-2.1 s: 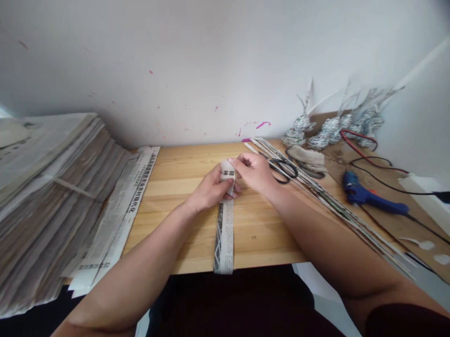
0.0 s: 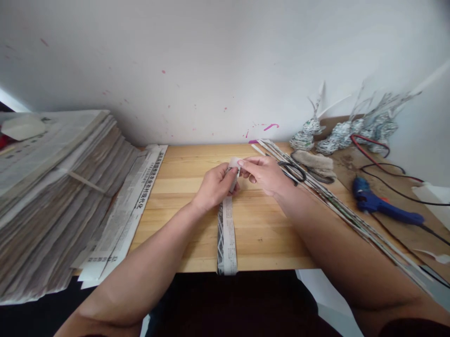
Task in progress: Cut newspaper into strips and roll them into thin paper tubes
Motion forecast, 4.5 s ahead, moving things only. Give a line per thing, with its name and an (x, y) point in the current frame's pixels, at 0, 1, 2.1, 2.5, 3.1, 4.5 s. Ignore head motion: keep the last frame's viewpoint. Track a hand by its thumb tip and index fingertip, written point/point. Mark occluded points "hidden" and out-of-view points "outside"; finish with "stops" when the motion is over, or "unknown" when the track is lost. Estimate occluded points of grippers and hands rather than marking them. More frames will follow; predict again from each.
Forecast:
left hand: (239, 167)/(238, 176) (248, 173)/(242, 169) (246, 173)/(243, 177) (248, 175)/(243, 179) (247, 176)/(243, 186) (253, 178)/(248, 182)

